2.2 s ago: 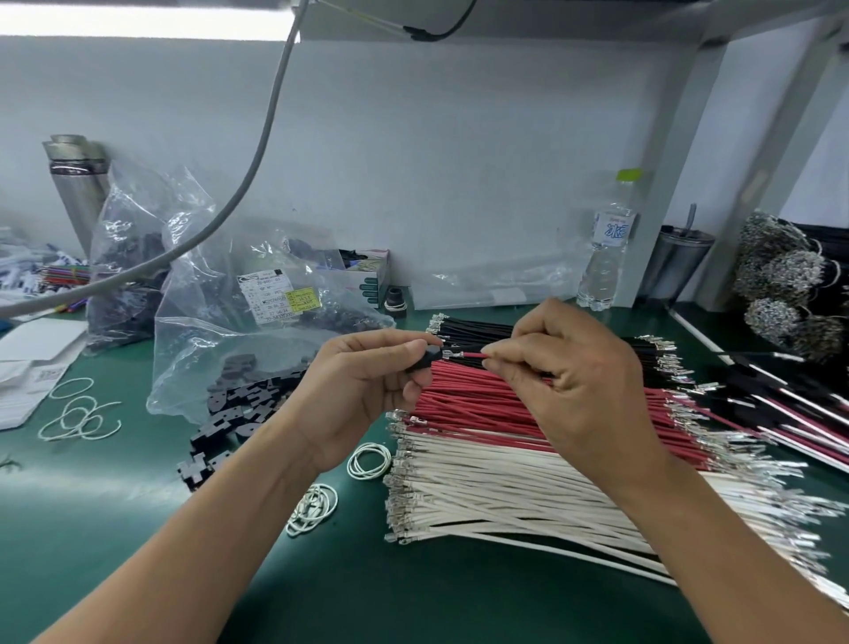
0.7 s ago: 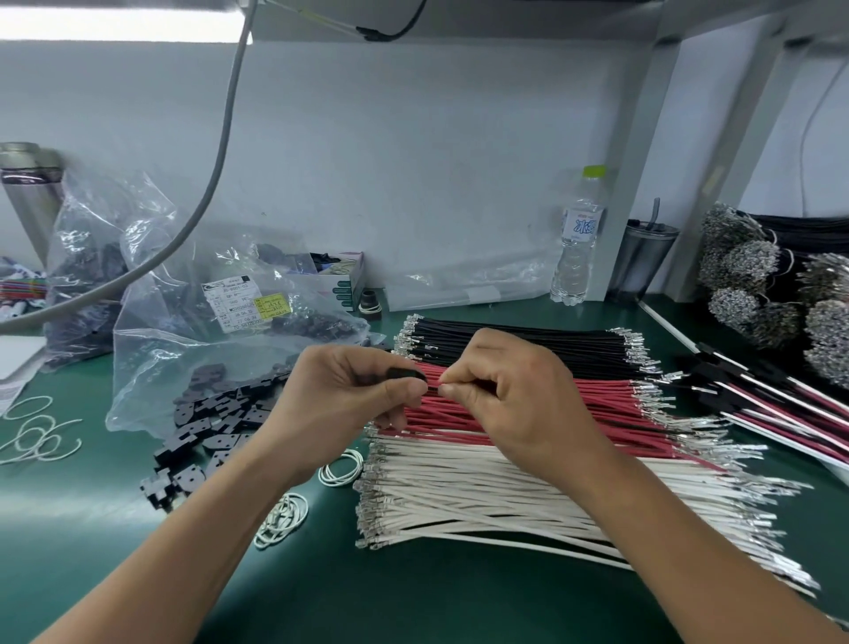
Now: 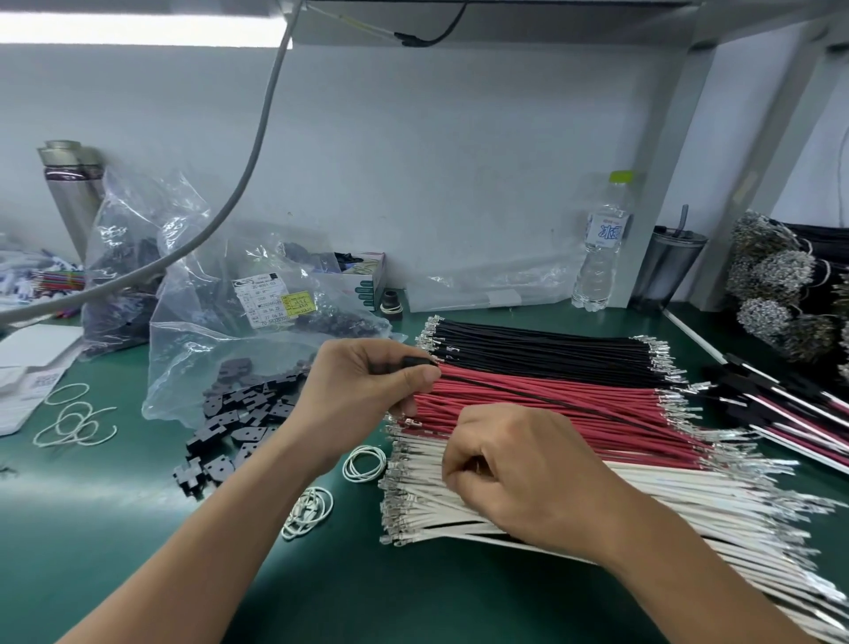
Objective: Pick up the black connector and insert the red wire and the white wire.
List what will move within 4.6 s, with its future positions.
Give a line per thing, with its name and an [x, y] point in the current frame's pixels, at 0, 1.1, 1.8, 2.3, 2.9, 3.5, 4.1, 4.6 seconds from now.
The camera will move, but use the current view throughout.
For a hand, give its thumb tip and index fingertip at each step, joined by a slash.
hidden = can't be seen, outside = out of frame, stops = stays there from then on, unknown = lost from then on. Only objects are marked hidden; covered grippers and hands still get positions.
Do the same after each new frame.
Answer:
black connector: [417, 363] [421, 372] [431, 377] [434, 378] [441, 383] [438, 379] [433, 366] hidden
red wire: [570, 406] [600, 418] [624, 425] [629, 428] [629, 429] [622, 429] [638, 426] hidden
white wire: hidden [640, 471] [655, 465] [651, 458] [661, 471] [643, 467] [652, 433] hidden
black wire: [557, 402] [600, 412] hidden hidden hidden hidden hidden hidden
left hand: [436, 372]/[434, 364] [434, 391]/[436, 366] [445, 398]/[447, 374] [450, 399]/[452, 377] [458, 400]/[464, 386] [457, 393]/[462, 384] [442, 378]/[446, 370] unknown
right hand: [441, 472]/[446, 476] [475, 405]/[474, 414] [476, 388]/[473, 393] [477, 388]/[478, 395] [479, 387]/[477, 388] [482, 383]/[488, 396] [485, 367]/[489, 369] unknown

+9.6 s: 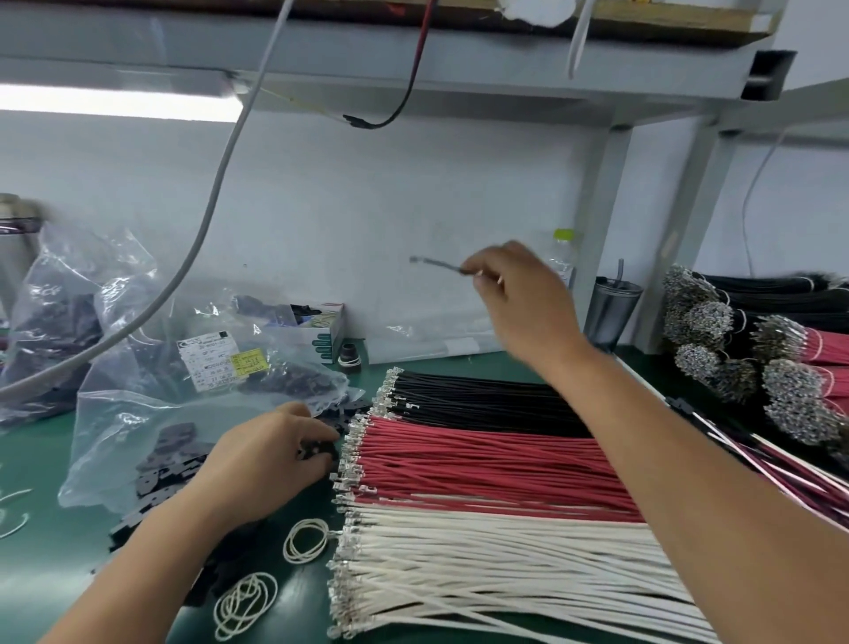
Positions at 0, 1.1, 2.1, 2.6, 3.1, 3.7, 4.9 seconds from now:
black connector: [313, 449] [369, 447] [384, 455] [386, 452] [353, 414] [368, 430] [378, 447]
black wire: [458, 270] [589, 471] [571, 499] [564, 491] [535, 431] [568, 457] [585, 474]
red wire: hidden hidden hidden hidden hidden [581, 486] [598, 494]
left hand: [338, 454]/[348, 426] [394, 456]/[395, 434] [405, 468]/[412, 453] [399, 457]/[411, 453] [361, 409]/[368, 405] [364, 419]/[377, 422] [375, 435]/[396, 439]
right hand: [474, 269]/[459, 270] [451, 438]/[447, 441] [428, 449]/[424, 453] [421, 447]/[424, 449] [411, 457]/[409, 462] [439, 442]/[433, 444] [444, 444]/[441, 455]

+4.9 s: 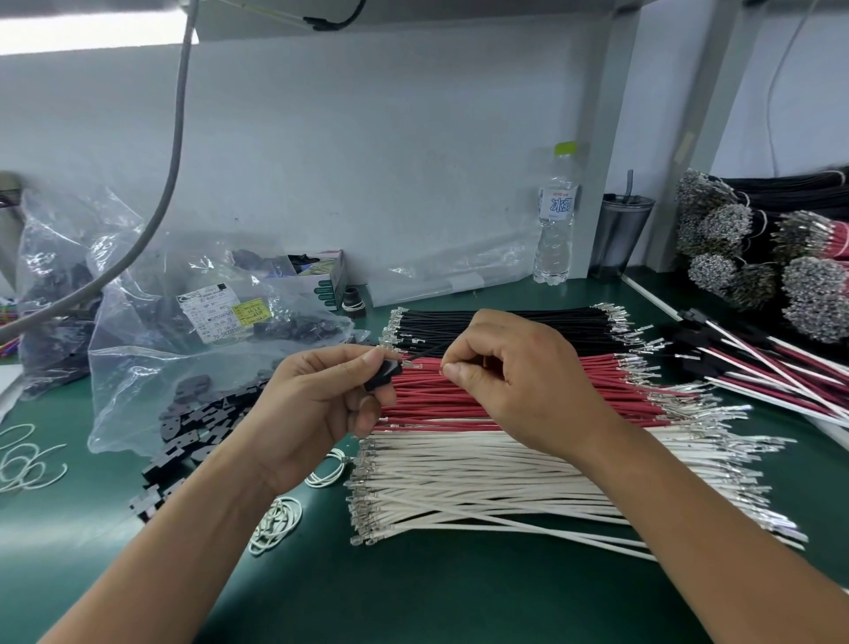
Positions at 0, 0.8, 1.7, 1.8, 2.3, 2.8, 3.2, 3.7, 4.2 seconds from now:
black wire: [590, 381] [589, 380] [584, 388] [581, 388] [590, 388] [560, 388] [577, 393] hidden hidden
red wire: [604, 398] [596, 397] [591, 404] [588, 404] [597, 401] [567, 398] [579, 401] [604, 403] [598, 394]
white wire: hidden hidden hidden hidden hidden [602, 472] [617, 448] [610, 395] [608, 403]
left hand: [377, 362]/[399, 366] [378, 359]/[398, 366] [409, 385]/[413, 360] [408, 380]/[413, 368] [404, 374]/[407, 373] [406, 392]/[405, 370] [403, 392]/[403, 369] [404, 395]/[404, 372] [408, 397]/[411, 381]
right hand: [448, 366]/[445, 376] [447, 364]/[448, 375] [431, 372]/[437, 379] [429, 373]/[436, 381] [416, 408]/[429, 389] [424, 446]/[430, 447] [440, 395]/[440, 399] [451, 382]/[452, 384] [448, 374]/[450, 379]

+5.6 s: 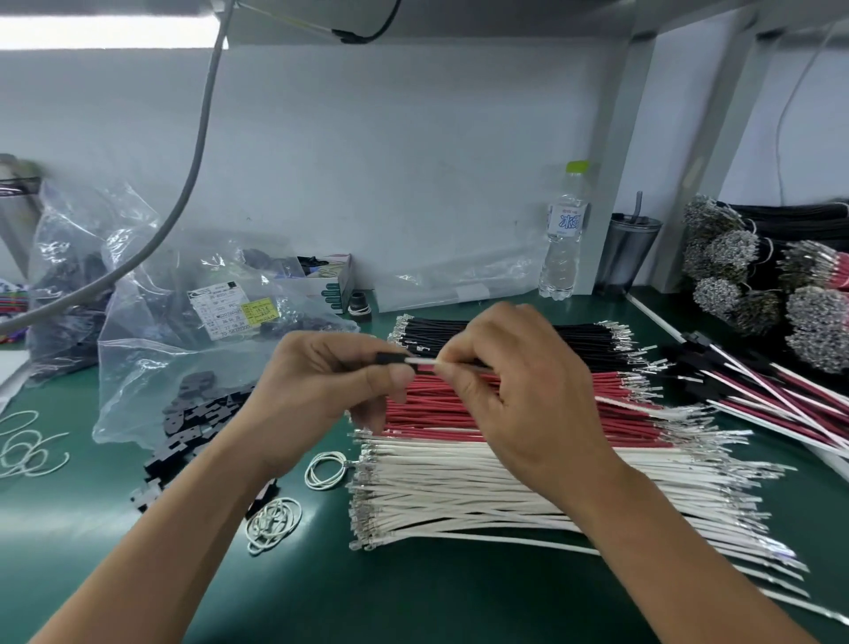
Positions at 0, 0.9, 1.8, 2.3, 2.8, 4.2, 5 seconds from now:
black connector: hidden hidden [347, 355] [367, 379] [386, 384] [377, 388] [381, 375]
black wire: hidden hidden [590, 344] [584, 400] [585, 414] [575, 416] [581, 397]
left hand: [400, 377]/[407, 370] [336, 397]/[320, 403] [348, 350]/[360, 341] [404, 384]/[407, 359] [398, 399]/[405, 374] [400, 400]/[402, 374] [396, 389]/[395, 369]
right hand: [440, 360]/[448, 361] [650, 345]/[639, 335] [468, 304]/[464, 305] [437, 359]/[432, 359] [432, 370]/[425, 374] [427, 376]/[418, 380] [439, 363]/[429, 364]

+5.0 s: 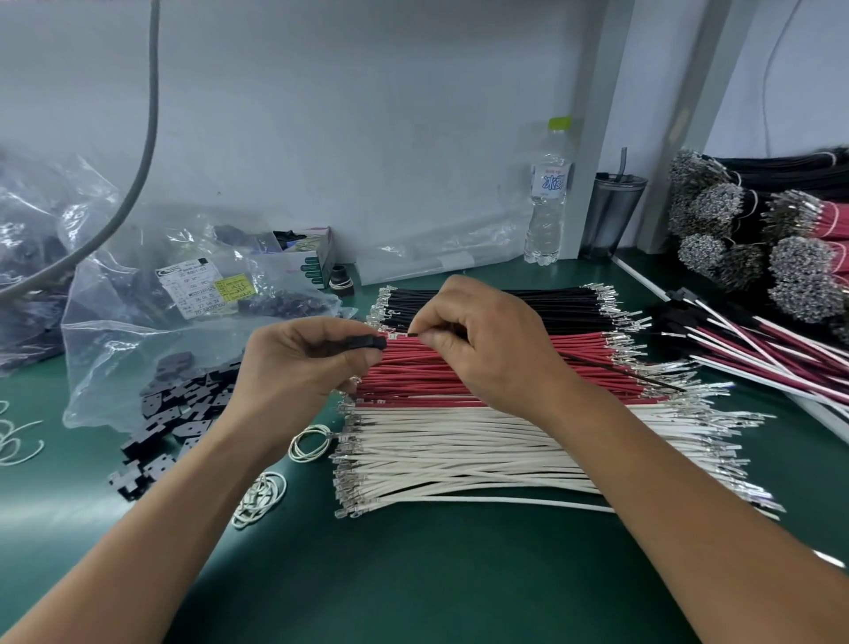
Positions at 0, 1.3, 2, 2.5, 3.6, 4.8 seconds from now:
black connector: [361, 344] [365, 346] [368, 344] [367, 341] [374, 358] [332, 322]
black wire: [564, 356] [577, 361] [573, 353] [572, 353] [549, 364] [525, 313]
left hand: [377, 358]/[375, 337] [379, 364]/[378, 335] [381, 361]/[379, 336] [379, 361]/[377, 334] [394, 368]/[394, 344] [347, 328]/[346, 314]
right hand: [420, 328]/[410, 331] [425, 341]/[405, 322] [416, 338]/[407, 332] [420, 333]/[412, 324] [401, 353]/[402, 354] [424, 347]/[411, 347]

